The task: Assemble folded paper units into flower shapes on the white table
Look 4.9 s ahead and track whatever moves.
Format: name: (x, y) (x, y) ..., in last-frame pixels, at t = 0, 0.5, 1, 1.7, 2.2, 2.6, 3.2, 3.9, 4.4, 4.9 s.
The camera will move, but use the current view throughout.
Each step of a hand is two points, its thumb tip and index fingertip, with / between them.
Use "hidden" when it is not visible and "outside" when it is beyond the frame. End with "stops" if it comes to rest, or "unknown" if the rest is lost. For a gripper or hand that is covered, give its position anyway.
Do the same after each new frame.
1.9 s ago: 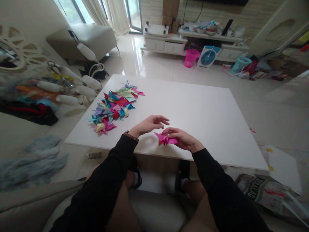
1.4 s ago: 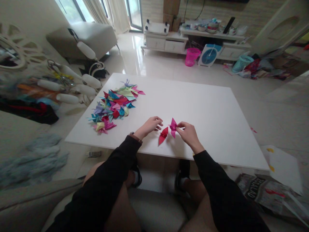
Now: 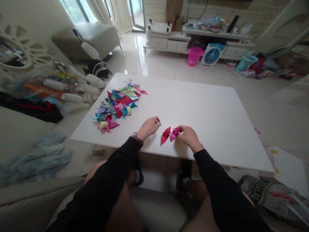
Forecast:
magenta paper crane: (112, 124) hidden hidden (169, 122) (174, 118) (171, 114) (175, 124) (186, 125) (180, 139) (178, 140)
left hand: (159, 124)/(160, 124) (125, 118)/(120, 117) unknown

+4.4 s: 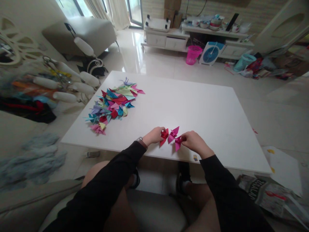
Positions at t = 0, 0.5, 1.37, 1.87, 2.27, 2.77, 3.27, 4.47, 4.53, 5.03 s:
magenta paper crane: (178, 142) (176, 143) (175, 148) stops
yellow paper crane: (102, 126) (102, 126) hidden hidden (130, 114) (170, 132) (172, 135) (170, 133) (171, 133) (199, 127)
left hand: (163, 140)/(165, 136) (165, 141)/(166, 134) (124, 123)/(115, 119) (116, 124)/(111, 125) (134, 114)/(134, 111) (167, 135)/(172, 130) (165, 136)/(173, 135) (166, 133)/(168, 134) (166, 133)/(168, 134) (162, 129)/(166, 122)
right hand: (181, 141)/(179, 143) (177, 141)/(181, 142) (184, 132)/(184, 130) (183, 132)/(183, 131) (179, 128)/(178, 130) (171, 129)/(170, 127) (171, 135)/(170, 134) (168, 134)/(167, 134) (168, 134)/(167, 135) (201, 127)/(200, 129)

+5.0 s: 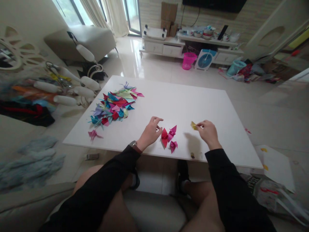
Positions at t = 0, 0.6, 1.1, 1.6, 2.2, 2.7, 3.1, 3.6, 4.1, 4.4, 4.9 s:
yellow paper crane: (195, 126) (213, 138) stops
dark red paper crane: (115, 116) (115, 116) hidden hidden (123, 115) (181, 121) (179, 119) (173, 120) (177, 125) (177, 128) (214, 133)
left hand: (161, 128)/(164, 122) (158, 129)/(160, 128) (123, 115)/(122, 110) (116, 116)/(117, 112) (127, 115)/(125, 115) (178, 122)/(176, 120) (176, 120)/(176, 119) (171, 121)/(172, 119) (176, 124)/(178, 123) (176, 126)/(178, 126) (169, 125)/(170, 123)
right hand: (196, 126)/(196, 128) (214, 134)/(215, 133) (186, 128)/(185, 128) (187, 129)/(186, 130) (185, 130)/(184, 131) (185, 122)/(183, 121) (182, 121)/(181, 120) (183, 135)/(184, 127) (180, 126)/(179, 124) (177, 127)/(178, 128) (216, 132)/(215, 133)

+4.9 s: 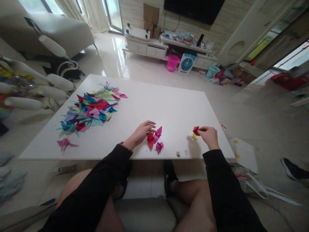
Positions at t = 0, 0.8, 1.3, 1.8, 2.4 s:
dark red paper crane: (196, 131) (199, 139) stops
blue paper crane: (102, 117) (102, 117) hidden hidden (166, 118)
left hand: (154, 127)/(155, 125) (148, 125)/(149, 123) (115, 121)/(113, 121) unknown
right hand: (198, 131)/(197, 131) (202, 135)/(203, 136) (181, 126)/(182, 127) (179, 126)/(179, 127) (170, 114)/(166, 118)

